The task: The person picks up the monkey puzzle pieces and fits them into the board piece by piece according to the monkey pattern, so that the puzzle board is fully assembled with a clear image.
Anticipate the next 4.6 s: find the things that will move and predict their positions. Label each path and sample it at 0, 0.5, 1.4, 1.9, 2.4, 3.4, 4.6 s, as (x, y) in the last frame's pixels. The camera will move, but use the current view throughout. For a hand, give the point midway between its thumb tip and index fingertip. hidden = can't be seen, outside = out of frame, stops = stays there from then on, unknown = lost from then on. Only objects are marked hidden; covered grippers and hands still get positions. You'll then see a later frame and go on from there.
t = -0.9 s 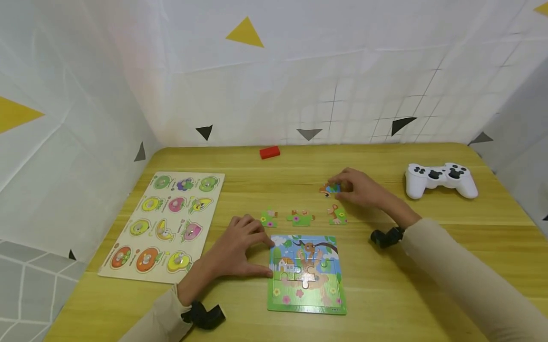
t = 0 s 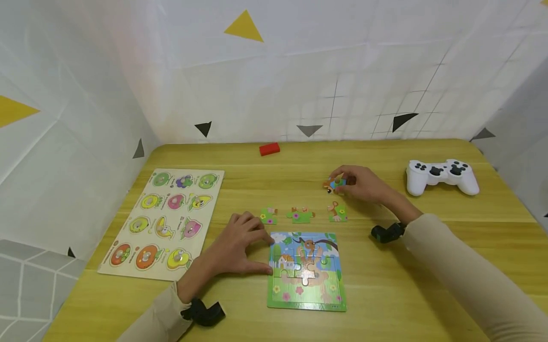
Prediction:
blue and orange monkey puzzle piece: (335, 184) (336, 183) (329, 205) (323, 221) (317, 243) (319, 267) (323, 265)
right hand: (338, 185) (340, 181) (334, 202) (327, 217) (324, 237) (321, 267) (320, 268)

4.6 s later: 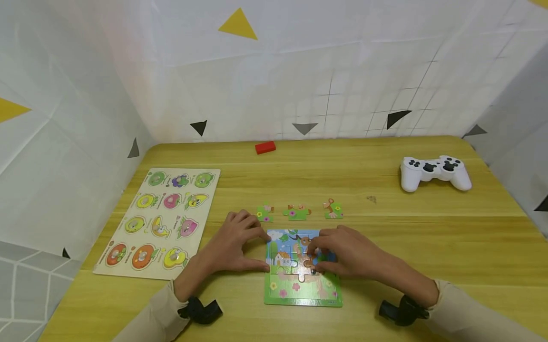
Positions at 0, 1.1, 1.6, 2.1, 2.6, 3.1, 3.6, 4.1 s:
right hand: (317, 264) (317, 268) (307, 234) (290, 215) (279, 206) (272, 210) stops

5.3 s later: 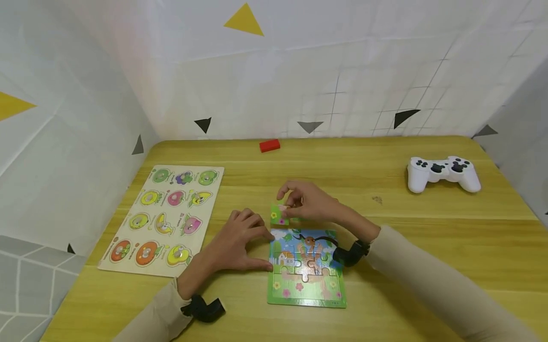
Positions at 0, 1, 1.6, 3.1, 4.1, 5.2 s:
green corner puzzle piece with yellow and pink flowers: (279, 216) (284, 273) (282, 280) (282, 287) stops
green edge puzzle piece with pink flower: (300, 214) (300, 214) (300, 214) (300, 214) (300, 212) (301, 226)
right hand: (285, 208) (290, 267) (290, 279) (304, 224) (304, 212) (305, 218)

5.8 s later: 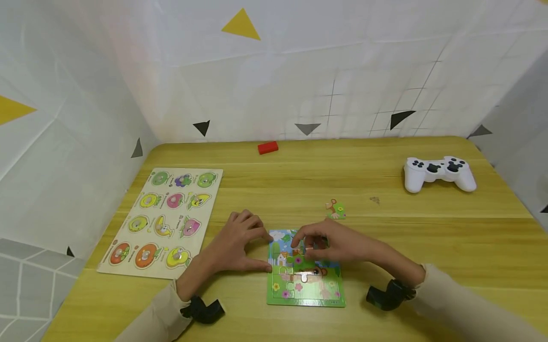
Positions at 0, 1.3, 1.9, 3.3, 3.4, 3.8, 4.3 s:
green edge puzzle piece with pink flower: (302, 259) (302, 287) stops
right hand: (305, 254) (305, 290) (315, 243) (337, 214) (337, 212) (339, 213) (343, 216)

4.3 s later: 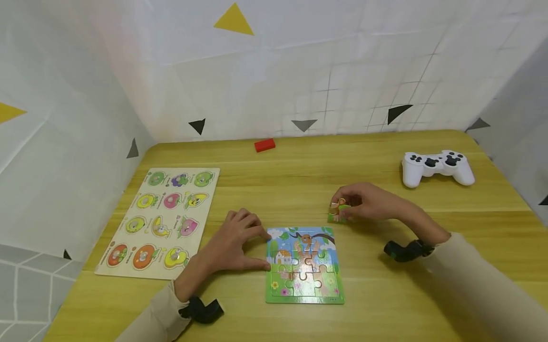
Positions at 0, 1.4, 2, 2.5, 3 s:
green corner puzzle piece with monkey tail: (338, 211) (324, 276) (324, 278) (328, 277) (328, 284)
right hand: (341, 213) (324, 284) stops

